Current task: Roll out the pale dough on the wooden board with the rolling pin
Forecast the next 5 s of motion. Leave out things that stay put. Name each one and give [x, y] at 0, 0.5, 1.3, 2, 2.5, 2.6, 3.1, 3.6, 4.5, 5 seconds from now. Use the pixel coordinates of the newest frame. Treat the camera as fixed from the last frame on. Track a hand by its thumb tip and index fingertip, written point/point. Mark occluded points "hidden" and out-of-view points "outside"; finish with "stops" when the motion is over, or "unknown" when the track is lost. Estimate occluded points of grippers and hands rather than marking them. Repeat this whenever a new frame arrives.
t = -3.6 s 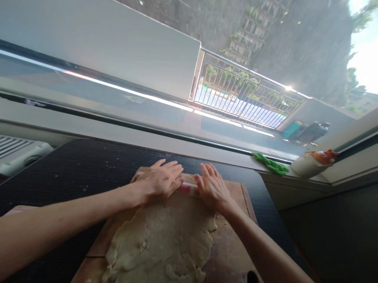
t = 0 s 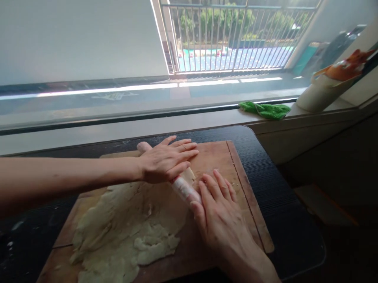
pinkish rolling pin: [176, 180] [181, 166] [85, 229] [77, 224] [79, 221] [86, 211] [91, 206] [94, 204] [92, 204] [94, 207]
left hand: [190, 164]/[200, 154] [205, 141]/[205, 135] [62, 254]/[79, 225] [50, 260]/[70, 227] [50, 255]/[69, 223] [53, 257]/[68, 226] [62, 252]/[72, 225] stops
right hand: [198, 202]/[199, 183] [196, 201]/[198, 180] [95, 181]/[103, 166] [86, 180]/[95, 160] [99, 189]/[108, 162] [117, 220]/[123, 189] outside/[135, 251] [174, 260]/[163, 226] [171, 261]/[149, 237] [198, 264]/[175, 233]

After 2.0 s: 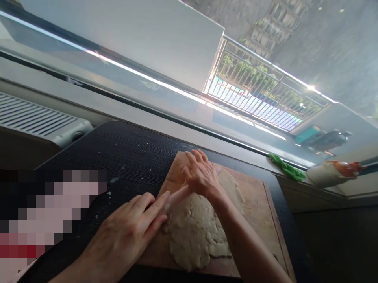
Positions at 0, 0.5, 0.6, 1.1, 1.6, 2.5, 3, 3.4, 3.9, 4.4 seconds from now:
pinkish rolling pin: [176, 198] [180, 197] [187, 192] stops
left hand: [163, 217]/[171, 198] [163, 214]/[170, 195] [166, 216]/[171, 197] [170, 216]/[169, 197] stops
right hand: [186, 168]/[188, 154] [198, 180]/[203, 162] [204, 208]/[208, 187] [216, 276]/[217, 238] [247, 255]/[239, 228] [241, 256]/[225, 232] [256, 267]/[242, 236] [247, 253]/[236, 229] [234, 240]/[225, 240] [228, 232]/[225, 232]

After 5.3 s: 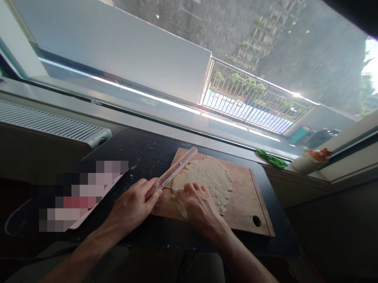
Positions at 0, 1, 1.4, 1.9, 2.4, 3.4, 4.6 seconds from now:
pinkish rolling pin: [172, 172] [176, 175] [177, 177] [179, 178] [177, 172] [187, 179] [200, 170]
left hand: [160, 190]/[160, 182] [164, 191]/[163, 181] [164, 193]/[164, 181] [165, 197]/[168, 182] [167, 191]/[167, 183] [187, 176]/[188, 167] [196, 165]/[195, 158]
right hand: [186, 200]/[183, 200] [199, 196]/[191, 194] [205, 185]/[194, 172] [193, 174]/[190, 175] [195, 183]/[192, 183] [206, 175]/[208, 166] [264, 153]/[267, 155]

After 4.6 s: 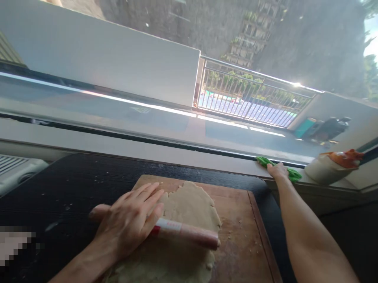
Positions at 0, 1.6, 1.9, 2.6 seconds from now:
pinkish rolling pin: [157, 226] outside outside [105, 258]
green cloth: [279, 168] [133, 239] [123, 261] hidden
left hand: [160, 208]/[164, 191] outside/[126, 278] outside/[125, 270] [156, 201]/[192, 241]
right hand: [268, 164]/[272, 166] [161, 203]/[163, 198] unknown

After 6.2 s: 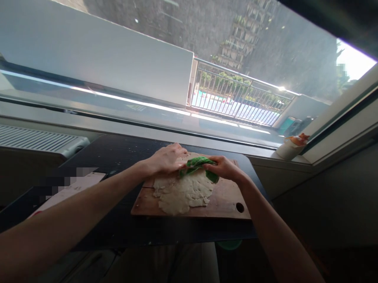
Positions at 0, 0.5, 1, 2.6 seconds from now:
green cloth: [199, 167] [248, 149] [261, 152] [261, 152]
left hand: [187, 164]/[188, 155] [175, 168]/[179, 162] [170, 166]/[169, 162] unknown
right hand: [206, 167]/[203, 164] [255, 148]/[255, 143] [229, 152]/[223, 147] [169, 177]/[178, 164]

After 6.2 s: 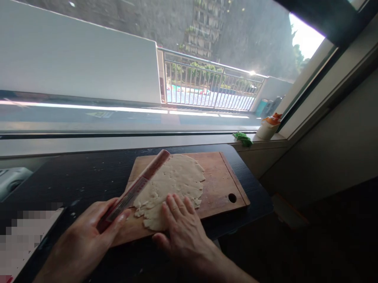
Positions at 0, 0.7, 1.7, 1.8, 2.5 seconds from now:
pinkish rolling pin: [136, 189] [144, 190] [156, 191] [157, 182] [158, 186]
left hand: [125, 213]/[120, 201] [134, 212]/[131, 201] [163, 187]/[165, 176] [165, 174]/[164, 164] [162, 175]/[160, 163]
right hand: [152, 231]/[163, 199] [206, 197]/[197, 196] [185, 162]/[180, 158] [180, 158]/[181, 152] [177, 171]/[179, 159]

